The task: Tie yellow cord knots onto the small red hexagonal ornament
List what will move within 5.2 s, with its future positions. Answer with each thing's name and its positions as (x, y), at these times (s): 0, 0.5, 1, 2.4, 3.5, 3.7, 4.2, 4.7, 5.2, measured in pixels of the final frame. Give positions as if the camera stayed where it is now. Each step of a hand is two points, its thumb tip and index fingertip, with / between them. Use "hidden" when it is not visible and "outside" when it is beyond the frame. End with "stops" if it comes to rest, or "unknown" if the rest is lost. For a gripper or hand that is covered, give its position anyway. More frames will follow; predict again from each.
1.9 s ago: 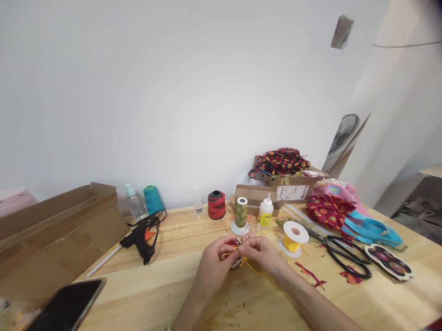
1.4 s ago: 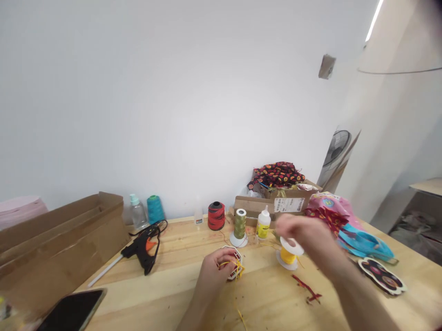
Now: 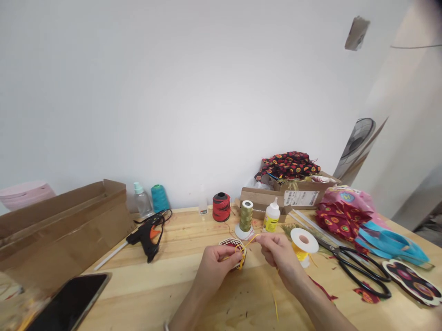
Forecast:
yellow cord: (244, 249) (251, 245) (239, 257) (241, 252) stops
right hand: (257, 236)/(255, 245) (273, 226)/(267, 230) (247, 257)/(235, 242) (246, 245)/(241, 254) (245, 243)/(243, 252) (244, 244)/(242, 252) (243, 245)/(243, 254) (246, 246)/(243, 256) (243, 244)/(245, 253)

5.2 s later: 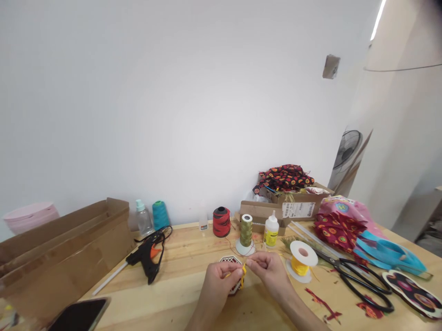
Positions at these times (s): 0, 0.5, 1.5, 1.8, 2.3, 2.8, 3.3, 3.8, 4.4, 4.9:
small red hexagonal ornament: (231, 275) (230, 276) (229, 274) (230, 274) (230, 274) (227, 270) (229, 275) (232, 276) (235, 283) (228, 275)
yellow cord: (244, 268) (242, 267) (243, 267) (243, 268) (242, 266) (240, 260) (241, 261) (244, 263) (243, 272) (237, 266)
left hand: (243, 269)/(245, 267) (239, 267)/(240, 265) (241, 267)/(243, 269) (241, 269)/(243, 269) (240, 266)/(242, 270) (237, 262)/(239, 264) (238, 265)/(241, 266) stops
right hand: (245, 260)/(247, 269) (242, 266)/(241, 274) (249, 257)/(249, 268) (248, 260)/(248, 269) (249, 260)/(247, 267) (251, 265)/(246, 261) (250, 260)/(249, 258) (251, 264)/(247, 261) (246, 275)/(236, 269) (236, 275)/(232, 262)

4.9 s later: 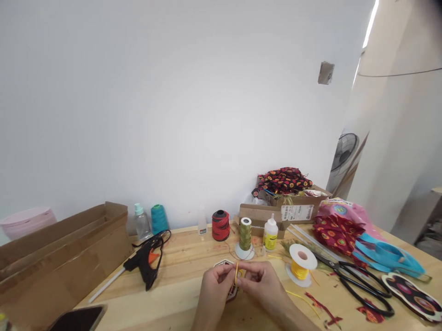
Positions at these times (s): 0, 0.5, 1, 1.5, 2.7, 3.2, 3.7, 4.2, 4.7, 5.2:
left hand: (240, 270)/(243, 269) (240, 270)/(244, 274) (238, 268)/(245, 271) (238, 270)/(245, 273) (235, 269)/(237, 266) (233, 269)/(230, 256) (238, 270)/(234, 254) (238, 268)/(234, 256) (237, 270)/(233, 257) (239, 271)/(241, 270)
right hand: (236, 281)/(231, 267) (237, 276)/(235, 270) (239, 273)/(235, 270) (241, 272)/(235, 275) (242, 267)/(237, 273) (240, 266)/(235, 278) (240, 266)/(237, 271) (317, 249)/(306, 278) (241, 275)/(238, 281) (238, 266)/(237, 274)

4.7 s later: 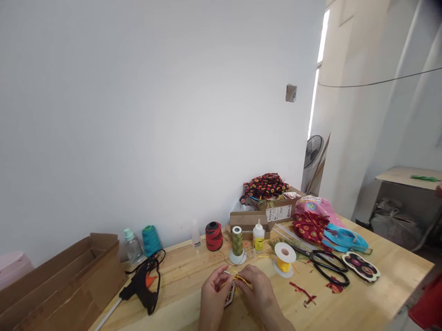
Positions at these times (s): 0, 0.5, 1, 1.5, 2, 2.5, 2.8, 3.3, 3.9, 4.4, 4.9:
small red hexagonal ornament: (229, 291) (226, 289) (225, 287) (224, 285) (222, 284) (222, 283) (226, 282) (223, 283) (221, 286) (220, 286) (218, 288)
yellow cord: (238, 277) (236, 273) (235, 272) (235, 271) (235, 267) (236, 269) (242, 272) (233, 275) (230, 275) (231, 277) (229, 281)
left hand: (234, 275)/(229, 264) (236, 276)/(238, 275) (235, 276)/(237, 273) (235, 274)/(236, 271) (232, 272)/(233, 270) (235, 273)/(237, 273) (242, 276)/(245, 280) (234, 275)/(237, 279) (232, 272)/(235, 276) (230, 276)/(233, 280) (229, 275)/(233, 285)
right hand: (237, 279)/(235, 284) (234, 272)/(234, 279) (235, 271)/(233, 277) (237, 269)/(235, 273) (244, 260)/(241, 263) (249, 255)/(245, 260) (250, 254)/(252, 264) (242, 268)/(235, 259) (235, 270)/(232, 280) (235, 270)/(236, 284) (234, 276)/(236, 290)

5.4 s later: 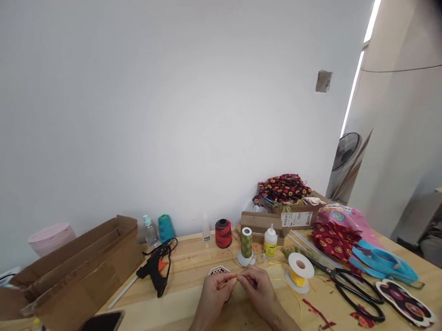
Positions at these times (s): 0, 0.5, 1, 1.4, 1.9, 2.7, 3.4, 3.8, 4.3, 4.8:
small red hexagonal ornament: (221, 279) (222, 282) (220, 279) (220, 288) (221, 290) (224, 291) (222, 289) (223, 289) (221, 295) (221, 296)
left hand: (237, 278)/(240, 278) (236, 276)/(239, 277) (238, 280)/(239, 284) (235, 281)/(238, 281) (233, 280)/(234, 282) (234, 281)/(238, 283) (234, 276)/(235, 278) (237, 278)/(240, 275) (232, 279)/(233, 281) (231, 277)/(232, 283)
right hand: (240, 274)/(240, 285) (241, 272)/(241, 284) (242, 275)/(239, 286) (241, 275)/(239, 286) (244, 274)/(243, 285) (236, 286)/(234, 262) (246, 267)/(239, 274) (240, 272)/(237, 279) (245, 274)/(244, 279) (237, 277)/(229, 267)

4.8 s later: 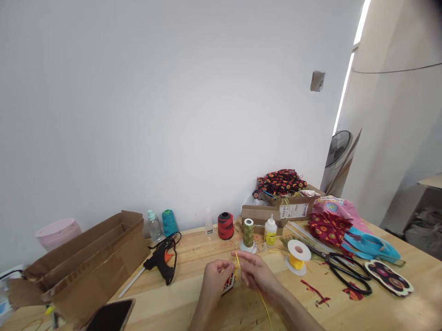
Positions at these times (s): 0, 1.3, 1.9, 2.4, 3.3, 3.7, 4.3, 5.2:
yellow cord: (238, 264) (236, 261) (236, 262) (240, 265) (236, 259) (239, 257) (240, 257) (245, 252)
left hand: (236, 262)/(236, 268) (236, 261)/(236, 260) (237, 262)/(234, 251) (239, 263)/(236, 254) (234, 259)/(231, 253) (240, 261)/(239, 261) (240, 261)/(241, 263) (241, 261)/(243, 266)
right hand: (241, 262)/(233, 254) (241, 262)/(238, 263) (240, 261)/(236, 263) (248, 255)/(252, 266) (235, 261)/(236, 266) (239, 257)/(238, 265) (239, 257)/(238, 261) (255, 241)/(252, 241)

